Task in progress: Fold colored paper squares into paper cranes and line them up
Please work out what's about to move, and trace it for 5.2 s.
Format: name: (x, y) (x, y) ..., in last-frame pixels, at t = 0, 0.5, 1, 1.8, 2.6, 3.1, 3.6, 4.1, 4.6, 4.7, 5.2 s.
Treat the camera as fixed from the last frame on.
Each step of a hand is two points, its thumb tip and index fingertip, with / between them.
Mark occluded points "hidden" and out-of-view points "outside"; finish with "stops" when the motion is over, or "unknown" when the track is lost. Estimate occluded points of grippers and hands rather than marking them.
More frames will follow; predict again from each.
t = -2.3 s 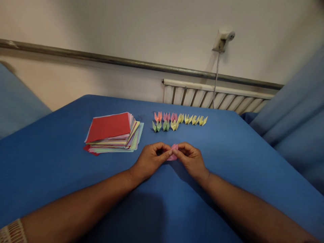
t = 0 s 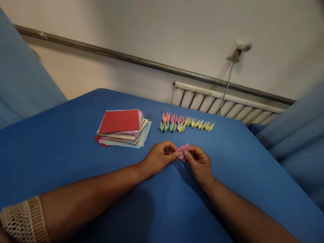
pink origami paper crane: (182, 151) (178, 146) (176, 144) (179, 142) (182, 147) (184, 148) stops
left hand: (183, 154)/(178, 154) (181, 150)/(175, 154) (182, 148)/(177, 148) (181, 144)/(177, 147) (187, 148)/(185, 150) stops
right hand: (184, 152)/(183, 152) (178, 154)/(180, 154) (177, 151)/(178, 155) (178, 148)/(179, 152) (188, 144)/(186, 147) (189, 144)/(189, 147) (186, 145)/(185, 147) (186, 146)/(184, 144) (187, 150)/(185, 142) stops

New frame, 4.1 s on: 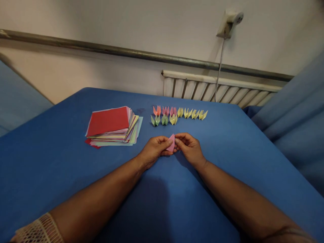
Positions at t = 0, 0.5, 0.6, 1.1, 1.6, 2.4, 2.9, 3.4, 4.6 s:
right hand: (175, 140)/(174, 137) (177, 143)/(174, 136) stops

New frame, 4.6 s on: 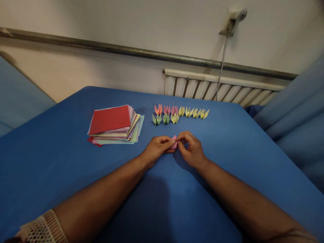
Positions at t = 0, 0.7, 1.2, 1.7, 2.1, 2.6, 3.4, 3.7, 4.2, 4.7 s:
pink origami paper crane: (174, 143) (174, 142) (174, 141) (173, 140) (172, 140) (172, 139) (171, 139) (172, 139) (174, 136) (175, 138)
left hand: (177, 141)/(176, 145) (178, 141)/(178, 143) (178, 140)/(177, 143) (177, 140)/(178, 143) (176, 140)/(176, 140) (176, 140)/(176, 141) (174, 137)/(176, 138) (175, 137)/(177, 138) (175, 137)/(175, 135) (176, 140)/(178, 136)

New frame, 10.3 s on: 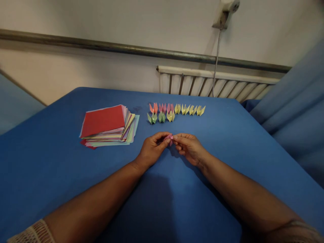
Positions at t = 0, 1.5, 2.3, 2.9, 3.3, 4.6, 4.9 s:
left hand: (172, 139)/(172, 136) (171, 139)/(172, 139) (172, 139)/(172, 140) (173, 139)/(173, 142) (174, 140)/(174, 142) stops

